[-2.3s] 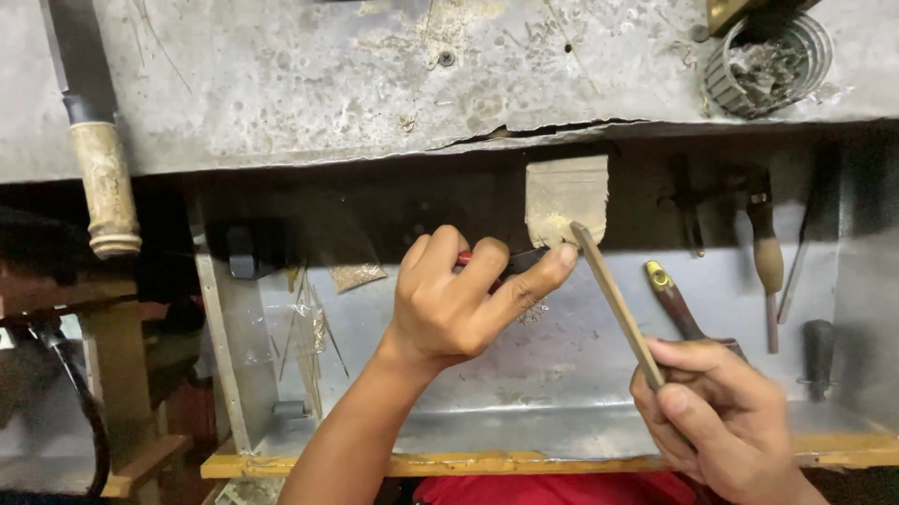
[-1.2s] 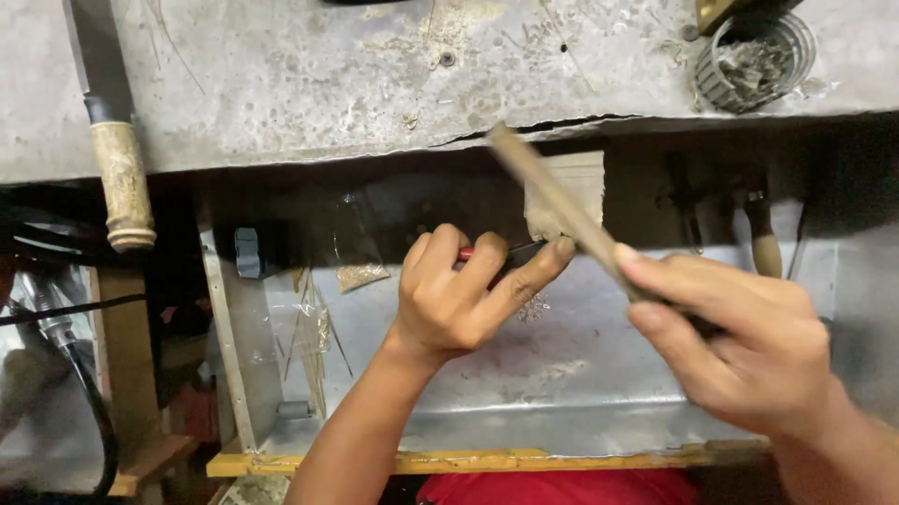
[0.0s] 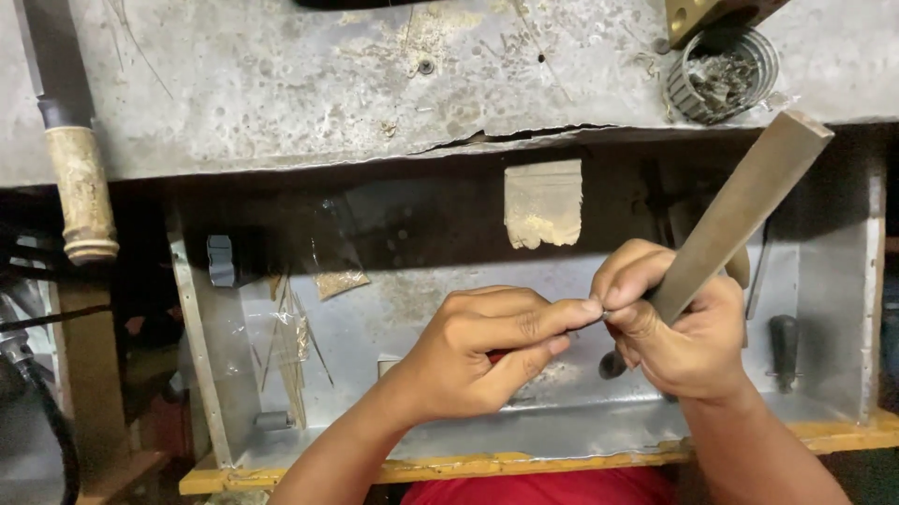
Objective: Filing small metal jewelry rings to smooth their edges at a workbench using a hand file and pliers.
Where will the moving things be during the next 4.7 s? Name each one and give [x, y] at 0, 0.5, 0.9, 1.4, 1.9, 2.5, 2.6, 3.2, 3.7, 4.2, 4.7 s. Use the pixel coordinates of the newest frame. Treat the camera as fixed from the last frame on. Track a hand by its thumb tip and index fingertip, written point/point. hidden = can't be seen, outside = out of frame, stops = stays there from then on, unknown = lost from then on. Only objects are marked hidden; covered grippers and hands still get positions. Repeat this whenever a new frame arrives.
flat hand file with dark handle: [702, 255] [643, 336] [625, 335] [650, 351] [623, 284] [594, 251] [692, 251] [695, 256] [693, 259] [621, 355] [588, 275]
red-handled pliers: [531, 338] [494, 275] [495, 265] [492, 266] [490, 267] [488, 270] [485, 282] [539, 331] [539, 330] [494, 269] [491, 251]
small metal ring: [601, 310] [555, 246] [556, 244] [556, 246] [552, 245] [552, 247] [552, 247] [600, 300] [597, 295] [548, 247] [551, 246]
left hand: [565, 342]/[591, 309] [508, 265]/[553, 253] [523, 256]/[557, 250] [538, 253]/[559, 249] [511, 252]/[554, 248] [490, 260]/[554, 243] [486, 269]/[550, 251] [564, 335]/[585, 299] [558, 325]/[580, 298] [507, 262]/[546, 258] [505, 246]/[544, 256]
right hand: [618, 304]/[614, 303] [667, 380]/[646, 319] [645, 376]/[626, 318] [673, 379]/[648, 322] [637, 317]/[638, 261] [611, 297]/[618, 237] [611, 287]/[622, 236] [614, 297]/[612, 290] [611, 300]/[610, 285] [642, 383]/[621, 334] [601, 312]/[589, 256]

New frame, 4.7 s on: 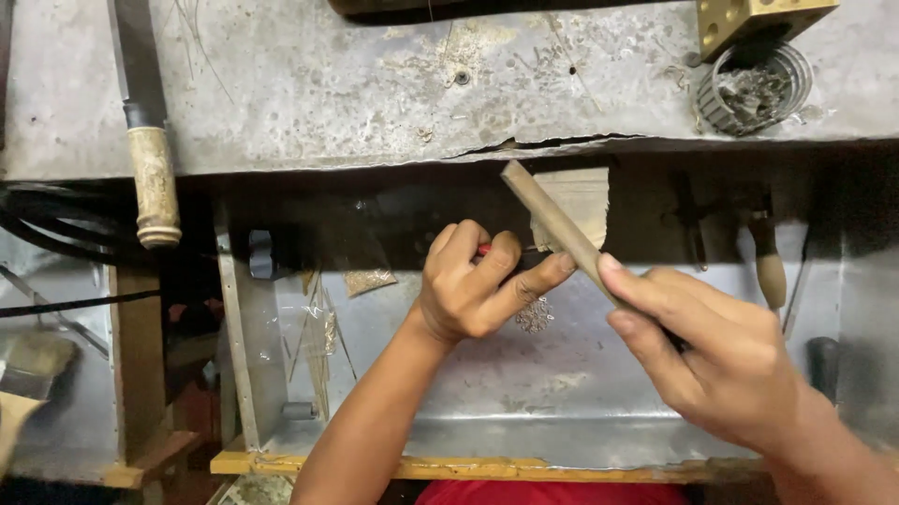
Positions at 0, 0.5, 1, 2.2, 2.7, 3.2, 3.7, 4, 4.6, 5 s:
flat hand file with dark handle: [610, 281] [643, 331] [660, 361] [672, 306] [610, 277] [652, 323] [709, 326] [712, 302] [725, 317] [702, 290]
red-handled pliers: [514, 254] [514, 251] [516, 254] [515, 256] [514, 257] [514, 258] [407, 296] [335, 283] [364, 214] [440, 257]
small metal ring: [573, 251] [576, 250] [578, 250] [575, 249] [574, 250] [574, 251] [461, 284] [369, 241] [384, 165] [462, 215]
left hand: [529, 250]/[566, 259] [520, 240]/[566, 260] [533, 245]/[565, 262] [552, 249]/[566, 257] [521, 247]/[567, 254] [540, 249]/[567, 255] [436, 283]/[434, 301] [342, 261]/[335, 266] [375, 249]/[403, 195] [493, 298]/[476, 307]
right hand: [622, 318]/[612, 262] [651, 366]/[649, 314] [676, 392]/[657, 334] [678, 344]/[678, 279] [621, 320]/[611, 267] [658, 353]/[660, 305] [711, 378]/[716, 325] [751, 387]/[716, 302] [716, 351]/[728, 295] [706, 317]/[713, 280]

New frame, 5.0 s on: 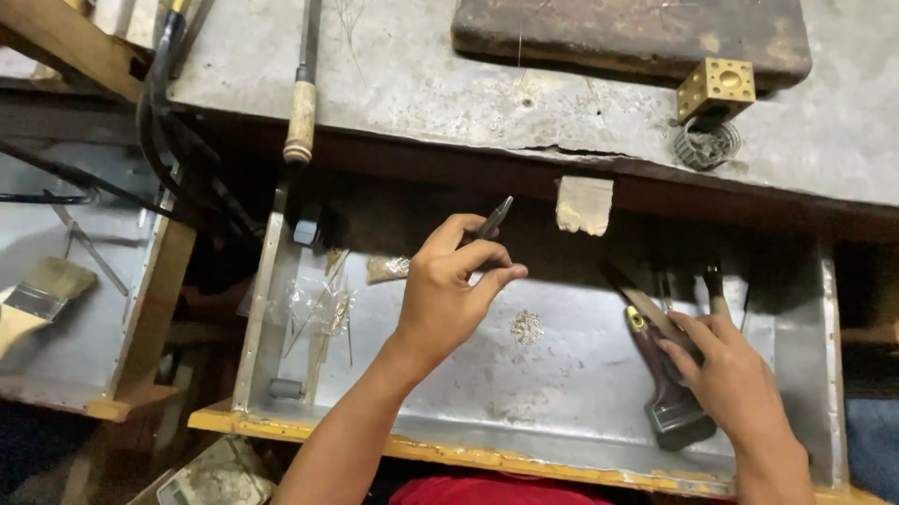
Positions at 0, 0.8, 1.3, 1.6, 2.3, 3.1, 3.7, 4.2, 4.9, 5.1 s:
red-handled pliers: [486, 229] [608, 300] [570, 295] [607, 280] hidden hidden hidden hidden hidden hidden
large file with pale wooden handle: [309, 35] [309, 35] [309, 35] [309, 35] [309, 35] [309, 35] [308, 16] [289, 39] stops
small metal ring: [510, 199] [653, 285] hidden hidden hidden hidden hidden hidden hidden hidden
left hand: [521, 267]/[506, 272] [626, 336]/[641, 314] [542, 269]/[561, 257] [456, 220]/[530, 224] [524, 280]/[509, 276] [495, 253]/[490, 242] [329, 168]/[303, 136] [345, 177]/[312, 159] [317, 139]/[358, 119] [337, 148]/[364, 127]
right hand: [668, 347]/[675, 318] [682, 327]/[651, 295] [616, 257]/[596, 267] [650, 256]/[643, 262] [647, 282]/[650, 306] [647, 276]/[644, 280] [659, 262]/[652, 290] [712, 251]/[716, 226] [838, 211]/[772, 174] [847, 213]/[769, 178]

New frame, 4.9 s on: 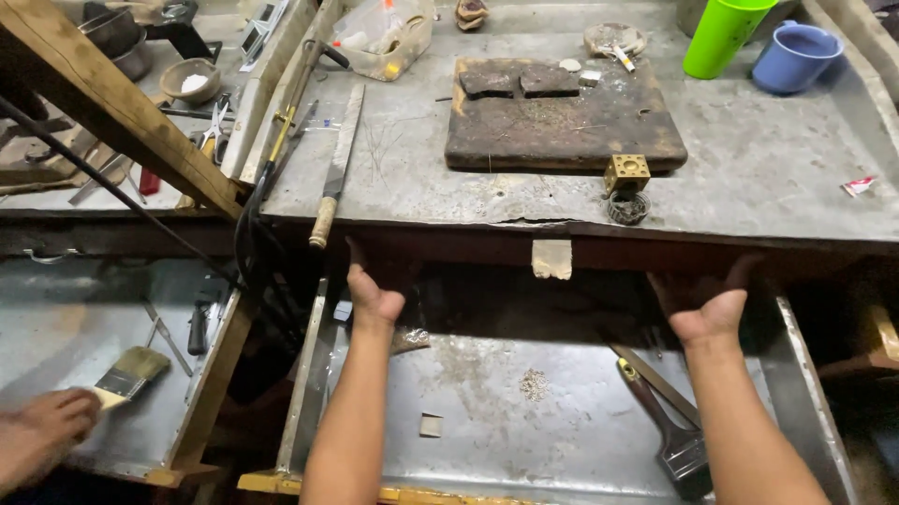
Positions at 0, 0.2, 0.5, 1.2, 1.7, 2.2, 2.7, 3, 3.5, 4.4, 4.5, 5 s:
left hand: [351, 237]/[381, 222] [365, 243]/[385, 228] [372, 258]/[391, 234] [362, 237]/[393, 224] [358, 238]/[393, 225] [358, 238]/[394, 227] [488, 284]/[497, 303] [610, 446]/[621, 392] [502, 306]/[499, 285] [458, 297]/[457, 256] [460, 293]/[458, 253] [468, 301]/[460, 295]
right hand: [752, 251]/[702, 232] [757, 251]/[698, 235] [750, 251]/[697, 234] [755, 257]/[698, 234] [744, 259]/[695, 236] [743, 259]/[692, 232] [660, 292]/[660, 294] [545, 352]/[528, 326] [543, 338]/[545, 350] [541, 361]/[542, 360] [539, 366]/[542, 366] [535, 371]/[549, 370]

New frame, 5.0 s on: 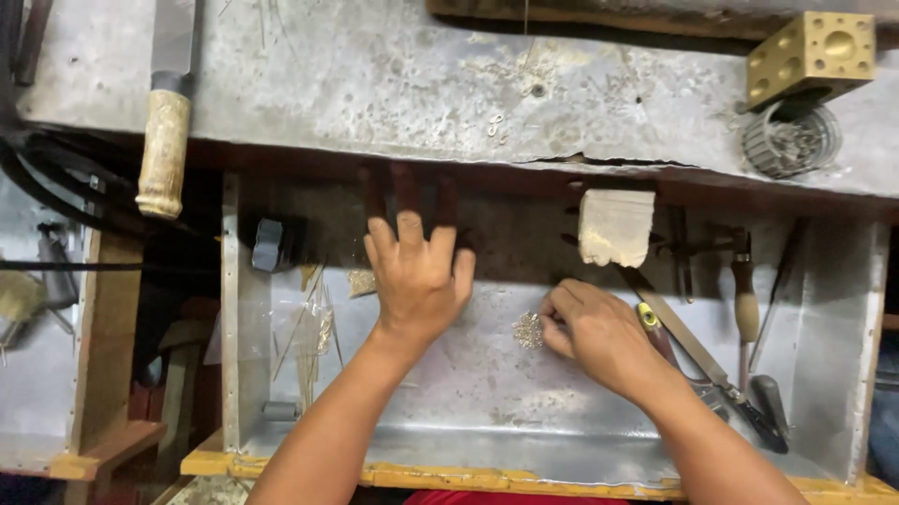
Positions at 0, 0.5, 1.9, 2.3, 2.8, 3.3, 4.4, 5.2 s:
small metal ring: hidden [539, 315] [559, 306] [562, 317] [565, 321] [562, 318] [558, 311] [554, 309]
left hand: [458, 246]/[447, 238] [462, 239]/[447, 242] [559, 313]/[560, 310] [561, 317]/[562, 318] [562, 319]/[563, 322] [561, 319]/[562, 316] [559, 316]/[557, 313] [557, 312]/[552, 317]
right hand: [539, 322]/[555, 319] [545, 317]/[551, 316] [563, 310]/[585, 306] [563, 319]/[577, 308] [567, 323]/[573, 320] [568, 320]/[569, 317] [564, 314]/[561, 308] [563, 311]/[557, 306]

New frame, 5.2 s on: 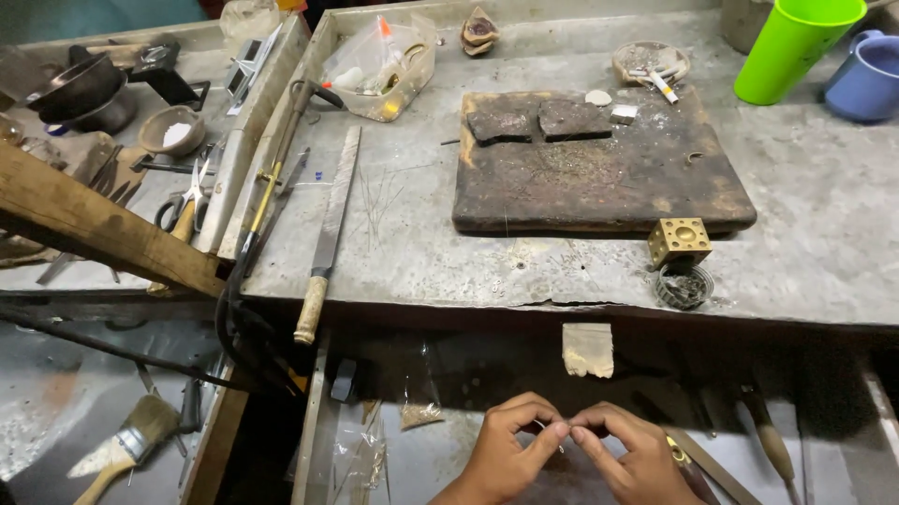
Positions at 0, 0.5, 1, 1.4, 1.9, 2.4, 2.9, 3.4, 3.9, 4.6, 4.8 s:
red-handled pliers: hidden hidden hidden hidden hidden hidden hidden [592, 400] [573, 412] [546, 415] [547, 421]
small metal ring: [567, 426] [567, 429] [565, 428] [566, 428] [564, 430] [562, 425] [563, 428] [576, 444] [580, 450] [575, 425] [586, 418]
left hand: [566, 424]/[564, 431] [566, 423]/[561, 431] [564, 424]/[561, 432] [565, 424]/[559, 431] [563, 426]/[560, 434] [560, 422]/[557, 433] [561, 426]/[558, 437] [575, 443]/[573, 443] [579, 452]/[574, 457] [560, 427]/[552, 366] [558, 428]/[565, 382]
right hand: [577, 431]/[574, 428] [575, 431]/[575, 433] [576, 432]/[574, 433] [574, 433]/[573, 433] [573, 433]/[573, 433] [662, 411]/[677, 419] [681, 430]/[682, 432] [620, 397]/[618, 389] [589, 418]/[585, 394] [583, 424]/[582, 428] [596, 414]/[595, 418]

